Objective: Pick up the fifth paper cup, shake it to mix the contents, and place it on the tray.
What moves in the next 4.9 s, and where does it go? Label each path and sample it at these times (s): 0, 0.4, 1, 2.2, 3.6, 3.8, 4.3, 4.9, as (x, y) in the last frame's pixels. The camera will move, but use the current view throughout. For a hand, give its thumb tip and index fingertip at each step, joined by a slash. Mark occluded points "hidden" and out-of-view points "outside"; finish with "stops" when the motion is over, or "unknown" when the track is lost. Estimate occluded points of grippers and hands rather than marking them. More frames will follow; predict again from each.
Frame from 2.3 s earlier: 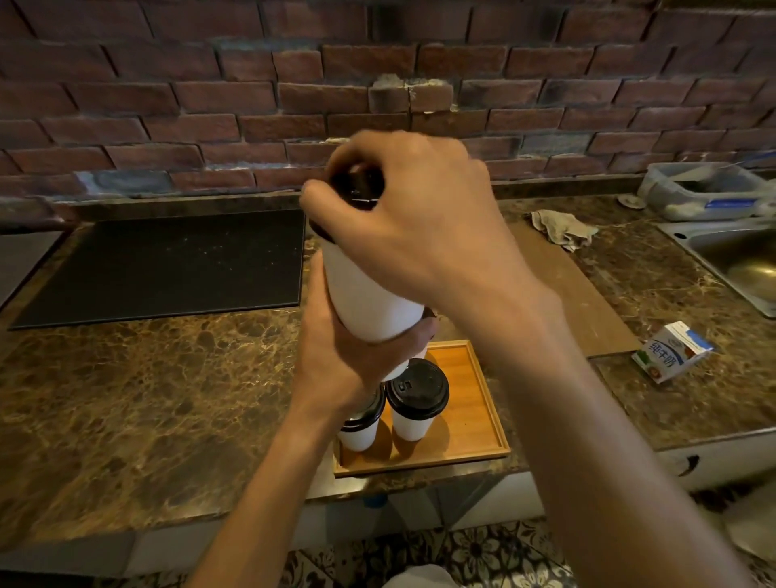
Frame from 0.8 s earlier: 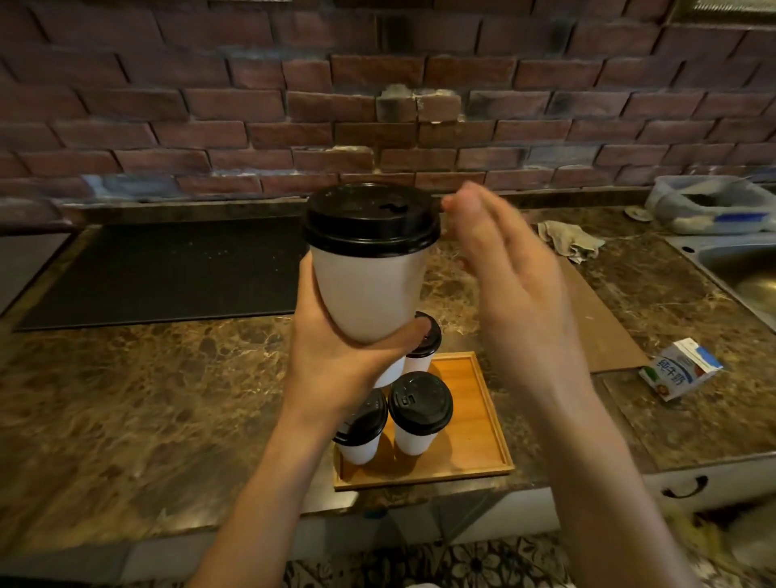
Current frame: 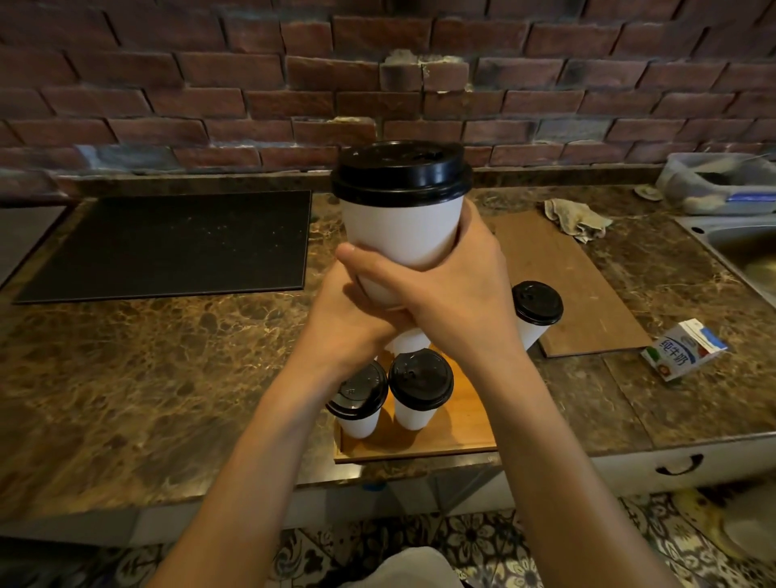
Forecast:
white paper cup with black lid: (404, 246) (403, 239) (397, 238) (413, 239) (419, 228) (420, 242) (417, 224) (422, 217)
left hand: (424, 302)/(410, 245) (432, 317)/(408, 248) (429, 313)/(403, 240) (437, 313)/(423, 242) (442, 301)/(422, 227) (443, 317)/(428, 243) (454, 293)/(408, 217) (453, 296)/(412, 212)
right hand: (342, 251)/(415, 188) (353, 249)/(404, 187) (358, 257)/(391, 189) (390, 257)/(400, 193) (393, 253)/(419, 186) (406, 267)/(416, 202) (384, 232)/(424, 173) (387, 225)/(435, 160)

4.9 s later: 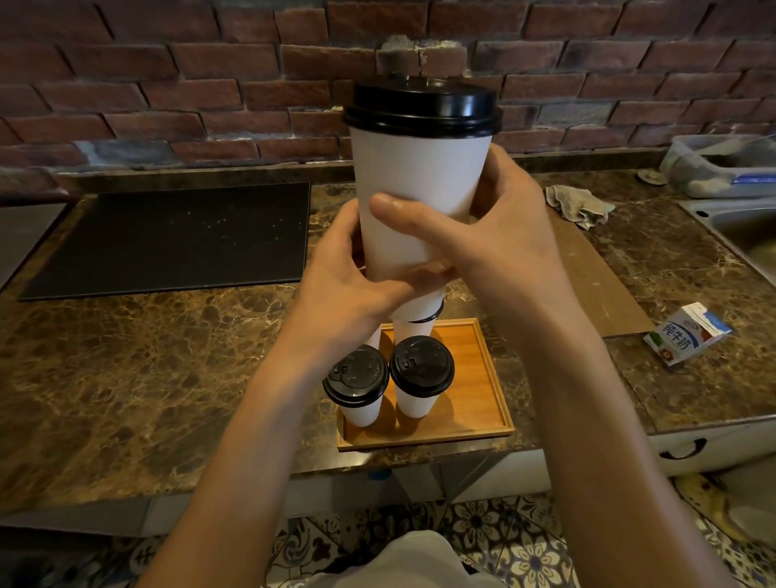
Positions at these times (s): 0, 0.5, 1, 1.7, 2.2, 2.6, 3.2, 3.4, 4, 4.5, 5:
white paper cup with black lid: (416, 199) (410, 223) (405, 215) (406, 201) (405, 223) (400, 209) (409, 201) (409, 212) (406, 199) (405, 196) (406, 212)
left hand: (448, 277)/(407, 194) (440, 311)/(424, 224) (440, 282)/(400, 205) (433, 285)/(403, 208) (434, 295)/(411, 235) (423, 271)/(397, 215) (433, 280)/(406, 207) (437, 291)/(410, 220) (431, 264)/(397, 200) (430, 265)/(394, 197) (442, 291)/(411, 215)
right hand: (381, 207)/(429, 141) (395, 247)/(405, 170) (363, 221)/(410, 154) (364, 231)/(419, 159) (374, 254)/(404, 180) (355, 226)/(421, 155) (373, 218)/(421, 147) (378, 233)/(412, 164) (357, 215)/(416, 142) (359, 204)/(423, 140) (380, 236)/(406, 170)

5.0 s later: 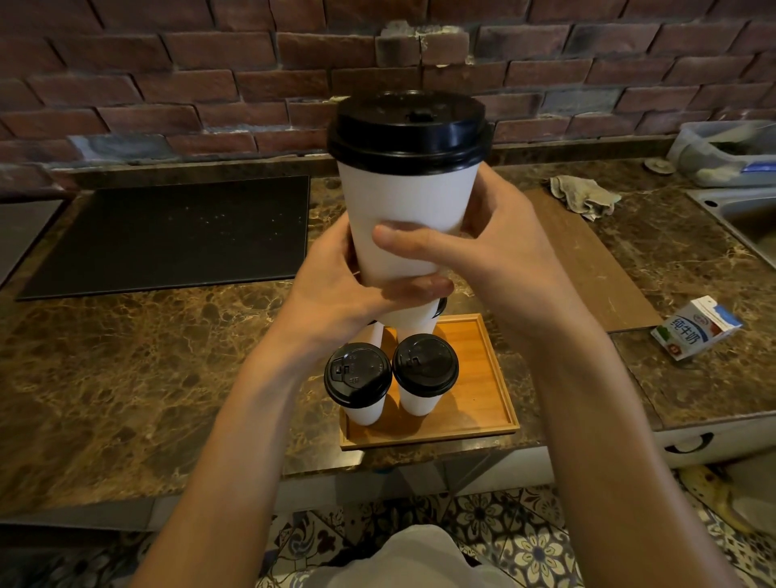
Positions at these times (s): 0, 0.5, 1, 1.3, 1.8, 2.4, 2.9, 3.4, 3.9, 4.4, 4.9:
white paper cup with black lid: (409, 211) (405, 203) (418, 206) (426, 199) (422, 215) (403, 203) (414, 196) (410, 220) (401, 213) stops
left hand: (447, 295)/(414, 214) (430, 277)/(400, 212) (441, 276)/(408, 209) (445, 283)/(415, 211) (452, 294)/(420, 216) (428, 263)/(393, 197) (443, 278)/(404, 189) (450, 289)/(410, 203) (433, 258)/(394, 195) (430, 287)/(403, 204) (426, 285)/(401, 208)
right hand: (382, 238)/(408, 166) (364, 220)/(413, 149) (362, 215)/(440, 150) (379, 209)/(441, 141) (384, 236)/(415, 165) (346, 217)/(424, 150) (368, 210)/(430, 137) (380, 242)/(406, 167) (341, 238)/(427, 156) (358, 232)/(418, 153) (362, 233)/(412, 153)

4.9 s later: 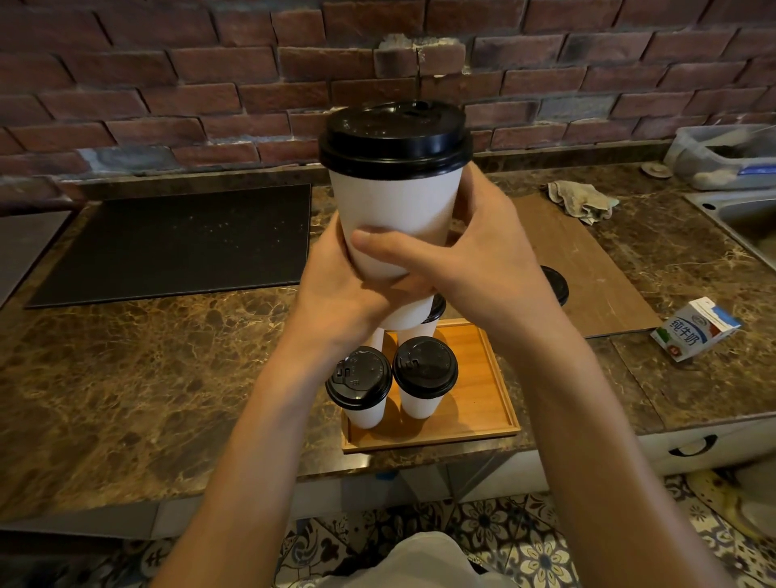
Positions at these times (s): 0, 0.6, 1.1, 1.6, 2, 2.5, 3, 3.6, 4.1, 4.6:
white paper cup with black lid: (398, 215) (401, 215) (409, 223) (409, 218) (413, 220) (420, 218) (420, 221) (420, 213) (435, 207) (464, 234)
left hand: (421, 286)/(396, 212) (436, 261)/(388, 200) (439, 291)/(410, 217) (432, 280)/(400, 214) (436, 278)/(398, 212) (448, 281)/(414, 210) (446, 279)/(409, 210) (443, 275)/(401, 207) (427, 276)/(383, 207) (310, 362)/(287, 337)
right hand: (358, 235)/(406, 159) (346, 222)/(418, 155) (378, 237)/(408, 172) (373, 224)/(418, 161) (369, 224)/(431, 166) (393, 226)/(425, 167) (388, 222)/(422, 165) (376, 212)/(436, 161) (402, 214)/(451, 149) (430, 251)/(480, 182)

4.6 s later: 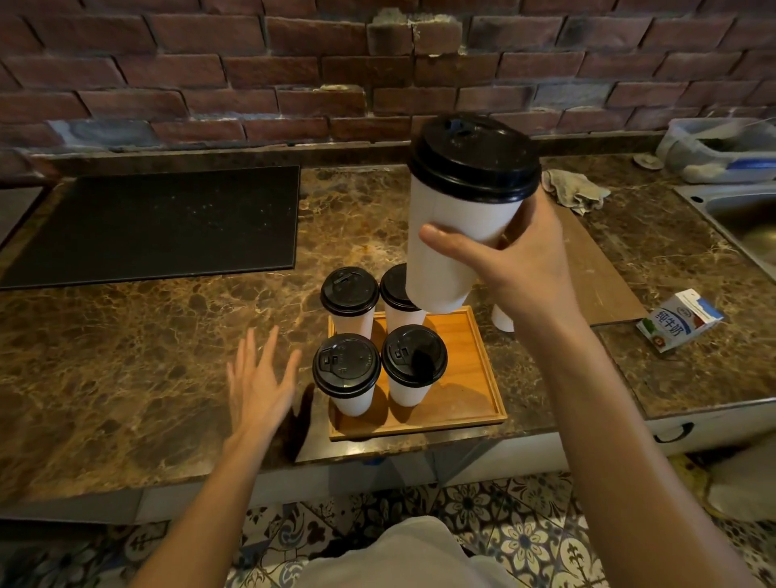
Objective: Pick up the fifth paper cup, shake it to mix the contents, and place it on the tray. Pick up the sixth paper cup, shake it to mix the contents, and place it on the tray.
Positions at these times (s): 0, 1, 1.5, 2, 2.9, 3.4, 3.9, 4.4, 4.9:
white paper cup with black lid: (460, 218) (474, 335) (466, 323) (458, 295) stops
white paper cup with black lid: (506, 316) (506, 316) (506, 316) (506, 316) (518, 277) (556, 210) (503, 135) hidden hidden
left hand: (297, 349)/(273, 324) (307, 392)/(280, 371) (310, 394)/(282, 374) (310, 394)/(282, 374) (312, 394)/(283, 373) (312, 392)/(287, 380) (309, 392)/(281, 369) (252, 343)/(248, 317) (377, 306)/(341, 247)
right hand: (423, 236)/(478, 164) (449, 354)/(489, 309) (444, 348)/(479, 303) (437, 317)/(470, 278) (495, 298)/(540, 281) (529, 231)/(582, 204) (456, 228)/(504, 167) (358, 293)/(405, 200) (313, 290)/(375, 176)

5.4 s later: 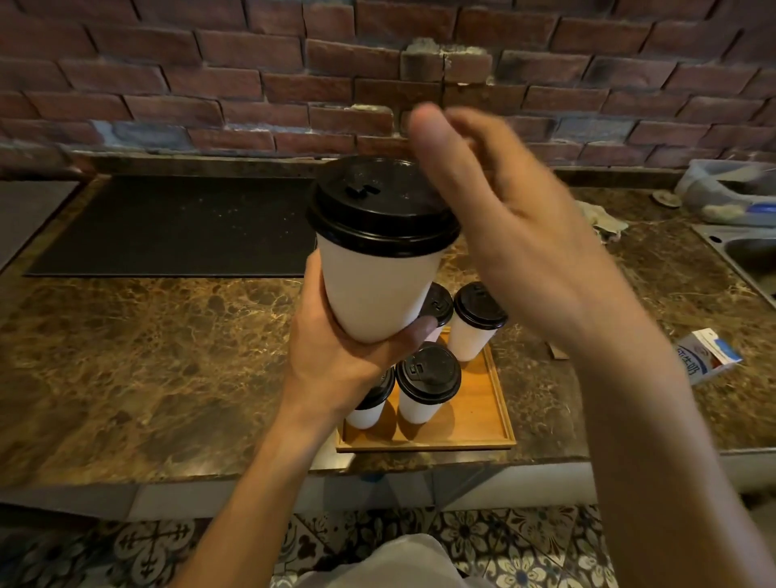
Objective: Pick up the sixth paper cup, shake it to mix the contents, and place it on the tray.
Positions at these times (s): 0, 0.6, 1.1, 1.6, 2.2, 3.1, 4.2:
white paper cup with black lid: (380, 267) (386, 246) (397, 238) (391, 230) (397, 223) (396, 230) (396, 235)
left hand: (430, 325)/(363, 234) (435, 317)/(378, 219) (444, 300)/(390, 225) (442, 296)/(392, 212) (451, 284)/(377, 194) (445, 303)/(381, 207) (443, 282)/(369, 198)
right hand: (420, 130)/(432, 94) (313, 170)/(309, 141) (327, 147)/(344, 148) (315, 139)/(313, 127) (332, 124)/(339, 139) (343, 140)/(313, 122) (325, 113)/(326, 99)

